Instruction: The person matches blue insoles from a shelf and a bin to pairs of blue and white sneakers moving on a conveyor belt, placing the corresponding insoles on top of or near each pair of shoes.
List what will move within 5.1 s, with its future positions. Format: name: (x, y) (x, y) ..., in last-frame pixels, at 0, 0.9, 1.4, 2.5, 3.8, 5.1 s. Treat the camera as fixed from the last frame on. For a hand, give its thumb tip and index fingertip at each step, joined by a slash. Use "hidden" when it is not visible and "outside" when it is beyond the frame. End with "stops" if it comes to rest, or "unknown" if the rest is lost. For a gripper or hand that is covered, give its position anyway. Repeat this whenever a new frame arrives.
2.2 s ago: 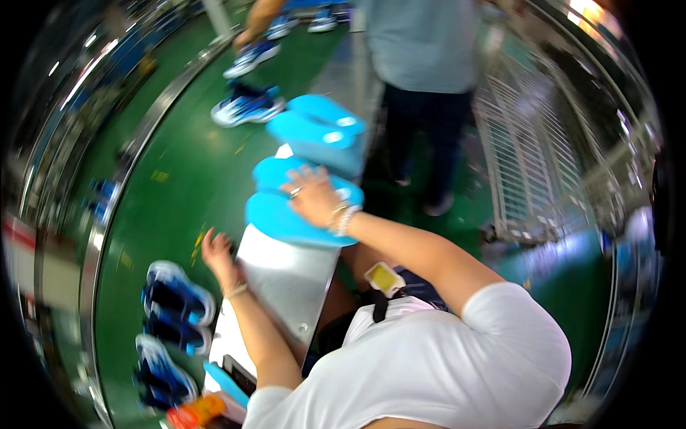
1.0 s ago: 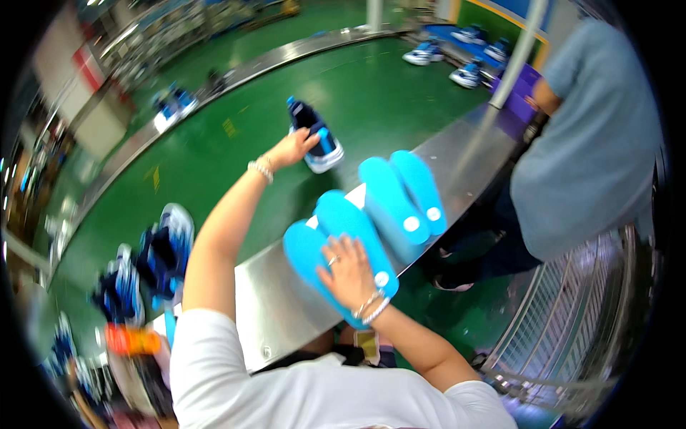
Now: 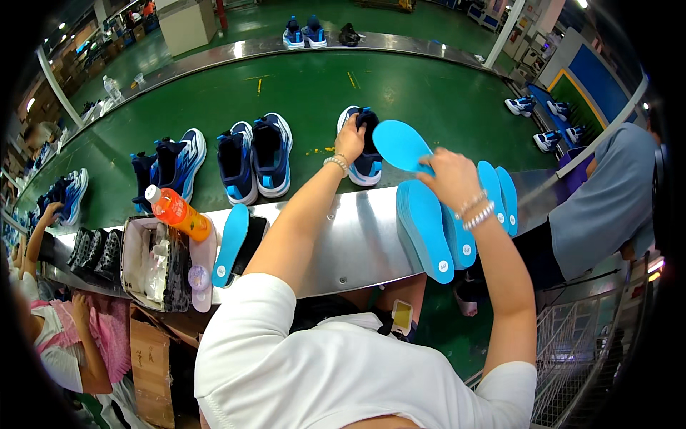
blue and white sneaker: (360, 146) (350, 152) (348, 148) (328, 155) (321, 151) (339, 150)
left hand: (365, 125)/(357, 115) (348, 136)/(349, 126) (349, 134)/(349, 121) (337, 141)/(336, 136) (317, 162)/(312, 164) (344, 175)/(330, 160)
right hand: (423, 177)/(427, 163) (352, 139)/(355, 139) (345, 137)/(347, 137) (425, 229)/(444, 208) (422, 219)/(438, 201) (447, 226)/(465, 209)

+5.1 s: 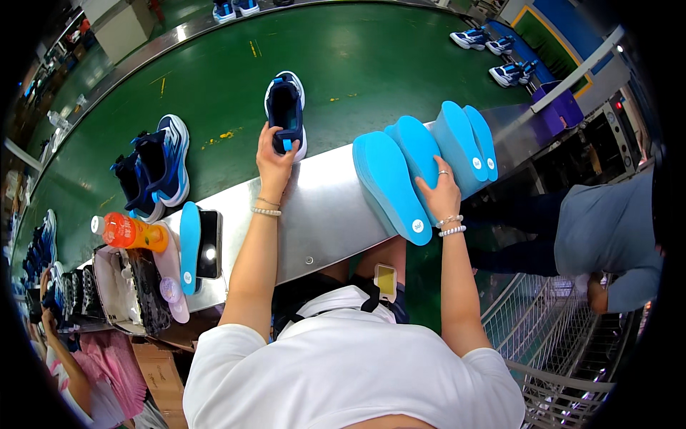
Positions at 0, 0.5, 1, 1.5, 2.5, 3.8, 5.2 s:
blue and white sneaker: (285, 116) (306, 109) (419, 63) (429, 58) (308, 101) (283, 106) (283, 106)
blue and white sneaker: hidden hidden (507, 78) (507, 78) (507, 78) (324, 110) (308, 104)
blue insole: (422, 159) (422, 159) (422, 159) (422, 159) (422, 159) (322, 112) hidden
left hand: (296, 143)/(278, 129) (297, 141)/(278, 129) (402, 76)/(391, 64) (429, 75)/(433, 53) (320, 127)/(307, 111) (315, 82)/(311, 87) (301, 80)/(291, 92)
right hand: (421, 179)/(439, 157) (415, 176)/(433, 159) (409, 180)/(428, 160) (408, 188)/(425, 167) (415, 177)/(432, 156) (326, 116)/(334, 111) (287, 110)/(297, 104)

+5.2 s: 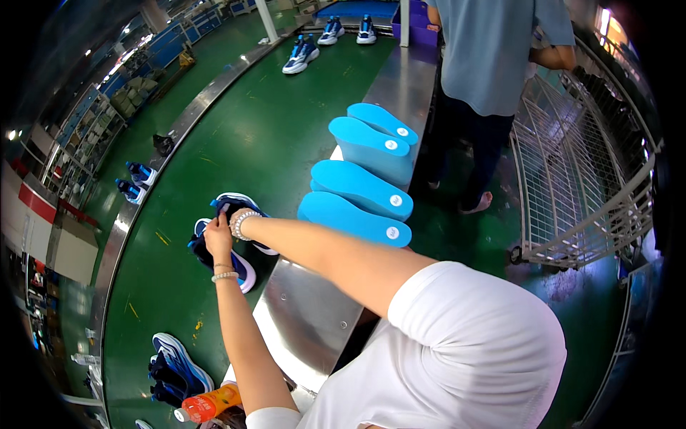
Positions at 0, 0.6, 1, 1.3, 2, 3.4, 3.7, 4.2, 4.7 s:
blue and white sneaker: (244, 220) (232, 232) (232, 237) (229, 244) (221, 249) (211, 261) stops
blue and white sneaker: (301, 55) (301, 55) (301, 55) (301, 55) (301, 55) (308, 101) (263, 163) (258, 211) (252, 207)
left hand: (223, 209)/(226, 223) (240, 220)/(240, 221) (233, 247)/(233, 251) (237, 256)/(234, 260) (275, 280)/(265, 274) (268, 260)/(267, 258) (260, 246)/(251, 242) (253, 216)/(246, 214) (228, 192)/(220, 188)
right hand: (235, 238)/(238, 226) (332, 227)/(335, 197) (342, 225)/(345, 199) (338, 229)/(341, 202) (348, 220)/(352, 196) (321, 98)/(324, 93) (264, 157)/(265, 152) (324, 199)/(312, 177) (356, 233)/(343, 200)

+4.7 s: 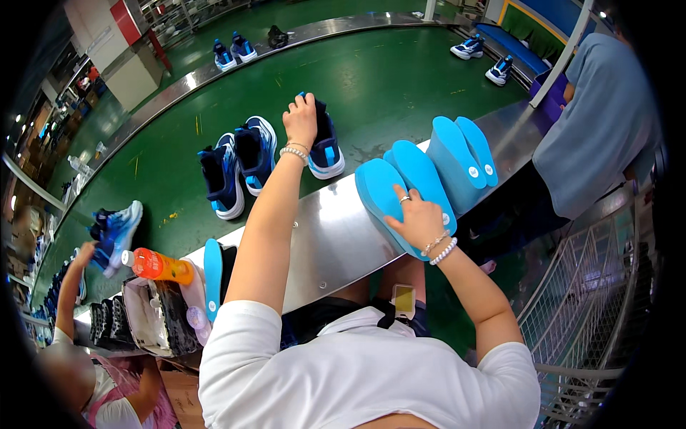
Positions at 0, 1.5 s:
blue and white sneaker: (320, 137) (301, 150)
blue insole: (392, 204) (299, 164)
left hand: (311, 111)/(307, 103) (282, 148)/(271, 130)
right hand: (391, 221)/(401, 186) (306, 159)/(308, 145)

